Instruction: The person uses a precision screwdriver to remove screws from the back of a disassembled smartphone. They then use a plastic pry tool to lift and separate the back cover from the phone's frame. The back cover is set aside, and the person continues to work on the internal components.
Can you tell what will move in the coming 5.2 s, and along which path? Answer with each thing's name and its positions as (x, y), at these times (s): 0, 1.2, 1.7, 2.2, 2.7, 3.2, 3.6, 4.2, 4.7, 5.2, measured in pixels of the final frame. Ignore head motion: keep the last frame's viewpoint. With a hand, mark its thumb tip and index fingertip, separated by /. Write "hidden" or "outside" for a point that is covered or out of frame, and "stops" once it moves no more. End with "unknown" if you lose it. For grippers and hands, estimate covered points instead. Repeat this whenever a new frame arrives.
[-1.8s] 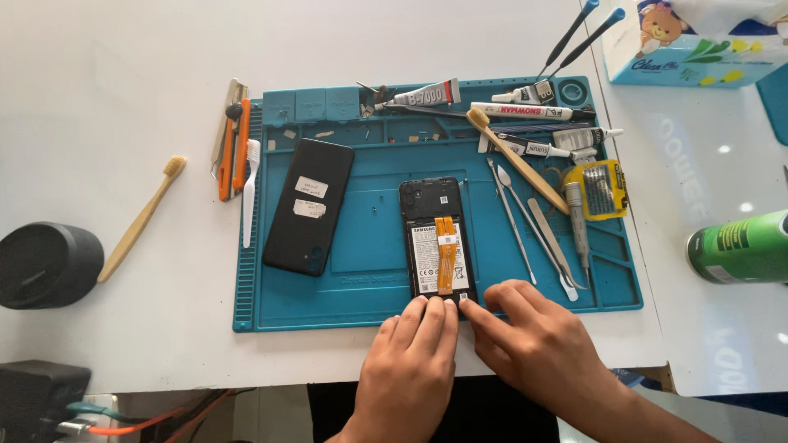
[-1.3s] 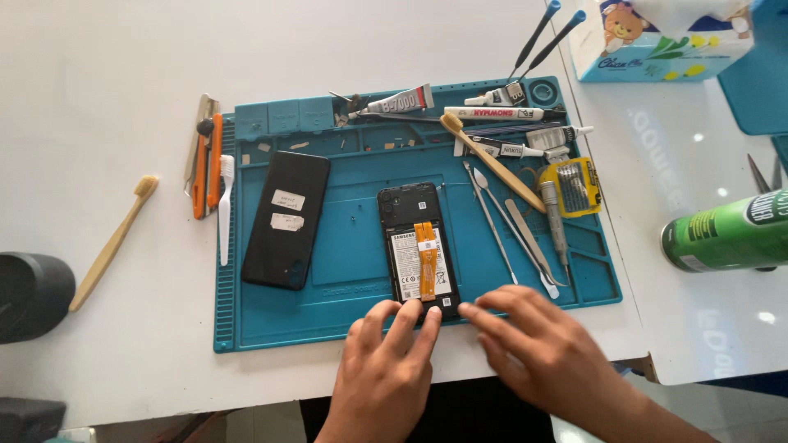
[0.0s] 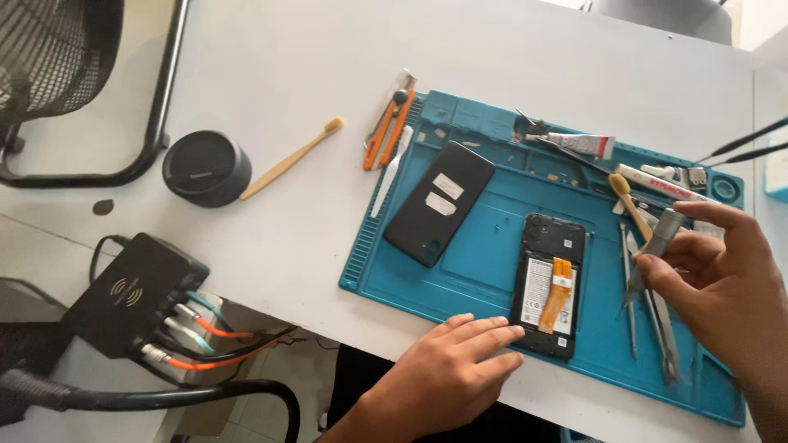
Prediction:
grey precision screwdriver: (653, 252) (529, 182) (529, 181) (528, 182) (541, 182) (656, 279) (657, 332) (648, 335) stops
left hand: (506, 376)/(517, 362) (415, 306)/(416, 296) (416, 308)/(417, 298) (415, 307)/(416, 297) (414, 307)/(415, 299) (444, 308)/(447, 296) (508, 345)/(508, 323) (521, 381)/(536, 337) stops
right hand: (640, 269)/(671, 209) (519, 205)/(563, 173) (517, 203)/(562, 170) (518, 204)/(563, 173) (535, 201)/(581, 169) (624, 301)/(714, 278) (623, 348)/(706, 332) (616, 353)/(698, 337) stops

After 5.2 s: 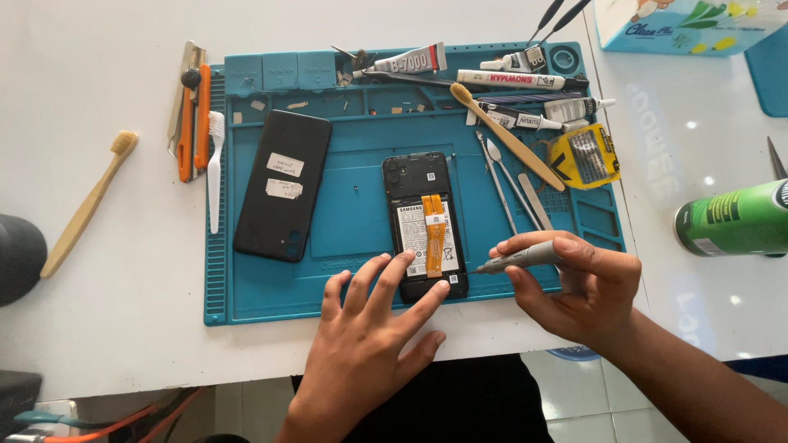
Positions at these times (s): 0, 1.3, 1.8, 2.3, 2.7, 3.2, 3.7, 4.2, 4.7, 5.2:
grey precision screwdriver: (524, 257) (523, 259) (504, 255) (488, 260) (489, 260) (496, 258) (493, 256) (496, 255) (492, 256) (490, 261)
right hand: (511, 282)/(564, 244) (511, 283)/(563, 248) (489, 285)/(525, 238) (487, 293)/(501, 240) (481, 288)/(484, 259) (474, 290)/(501, 229) (478, 284)/(505, 241) (471, 283)/(499, 265) (483, 290)/(510, 242) (491, 295)/(505, 248)

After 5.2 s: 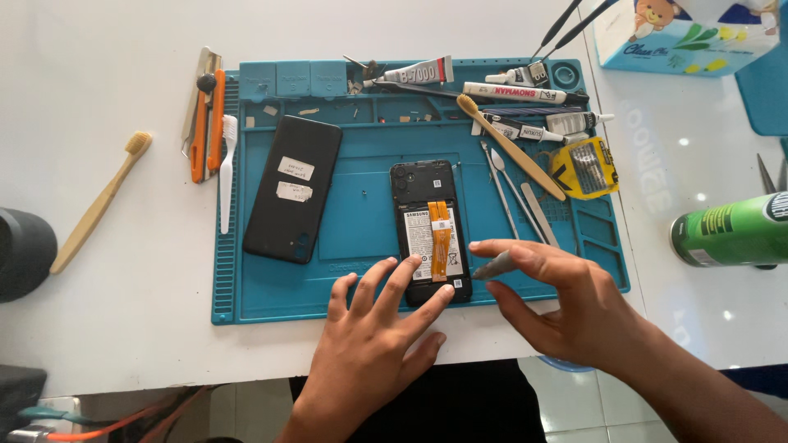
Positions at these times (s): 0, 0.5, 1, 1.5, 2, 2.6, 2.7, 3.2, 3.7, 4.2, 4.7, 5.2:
grey precision screwdriver: (496, 265) (494, 263) (501, 268) (506, 266) (502, 270) (499, 265) (498, 266) (500, 261) (504, 265) (507, 261) stops
left hand: (438, 337)/(447, 292) (438, 335)/(447, 292) (437, 336)/(448, 293) (438, 338)/(449, 293) (437, 336)/(447, 292) (438, 337)/(449, 292) (438, 338)/(448, 293) (437, 336)/(449, 293) (438, 337)/(449, 292) (437, 339)/(448, 293) (387, 288)/(390, 261) (352, 184)/(351, 199)
right hand: (496, 298)/(513, 252) (488, 288)/(513, 254) (479, 291)/(491, 274) (481, 286)/(495, 271) (478, 295)/(492, 272) (493, 291)/(515, 255) (487, 293)/(513, 259) (485, 288)/(515, 255) (480, 286)/(496, 272) (489, 289)/(525, 248) (492, 288)/(529, 241) (492, 289)/(521, 237)

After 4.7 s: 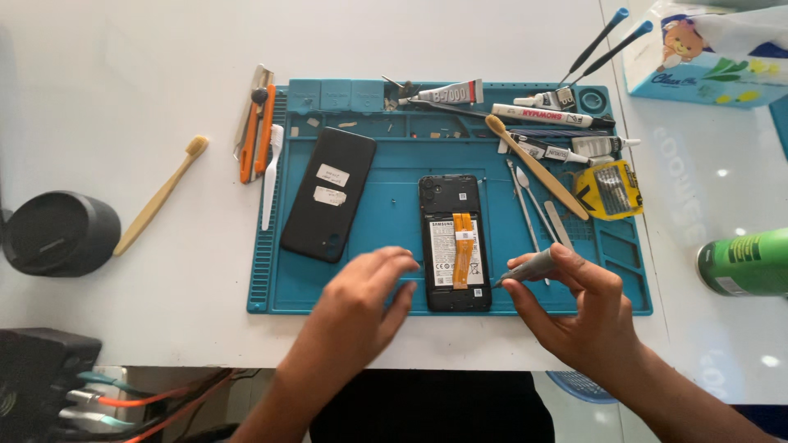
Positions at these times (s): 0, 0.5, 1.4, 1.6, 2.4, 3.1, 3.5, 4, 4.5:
grey precision screwdriver: (531, 267) (529, 268) (537, 172) (538, 174) (541, 175) (542, 177) (544, 176) (546, 174) (538, 176)
left hand: (412, 291)/(416, 266) (385, 193)/(382, 207) (391, 194)/(390, 198) (388, 193)/(388, 195) (392, 196)/(386, 204) (392, 194)/(390, 196) (396, 195)/(381, 207) (393, 191)/(386, 201) (435, 200)/(437, 204)
right hand: (512, 299)/(551, 254) (513, 300)/(543, 250) (514, 196)/(563, 141) (518, 198)/(564, 141) (519, 198)/(573, 145) (519, 200)/(571, 146) (521, 200)/(574, 146) (520, 198)/(577, 144) (513, 197)/(583, 156)

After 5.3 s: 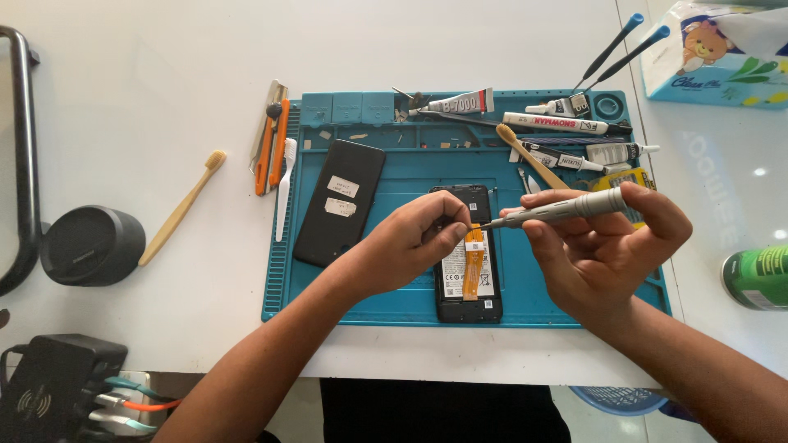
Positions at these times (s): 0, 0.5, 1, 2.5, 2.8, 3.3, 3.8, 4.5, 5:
grey precision screwdriver: (563, 210) (556, 217) (543, 263) (462, 280) (461, 282) (459, 285) (459, 288) stops
left hand: (458, 230)/(466, 233) (467, 235)/(469, 237) (486, 290)/(479, 291) (411, 322)/(440, 308) (411, 324)/(440, 307) (411, 327)/(439, 305) (411, 332)/(437, 304) (409, 334)/(433, 307) (414, 347)/(428, 313)
right hand: (528, 228)/(617, 203) (518, 237)/(612, 218) (515, 293)/(576, 244) (453, 301)/(470, 257) (449, 300)/(465, 261) (448, 302)/(462, 266) (450, 314)/(455, 297) (454, 320)/(458, 275) (451, 319)/(447, 278)

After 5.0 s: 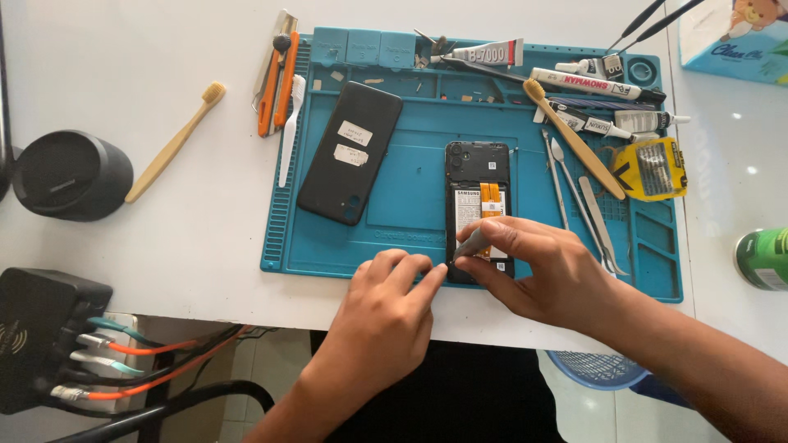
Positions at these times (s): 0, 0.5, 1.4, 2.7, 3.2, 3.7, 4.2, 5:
grey precision screwdriver: (473, 242) (471, 241) (460, 248) (468, 243) (456, 252) stops
left hand: (423, 301)/(440, 267) (431, 311)/(452, 272) (441, 322)/(451, 275) (442, 318)/(459, 275) stops
right hand: (465, 274)/(469, 227) (464, 268)/(475, 219) (455, 274)/(451, 253) (448, 274)/(466, 255) (463, 278)/(457, 231) (456, 283)/(457, 241) (454, 279)/(467, 240) (458, 282)/(461, 244)

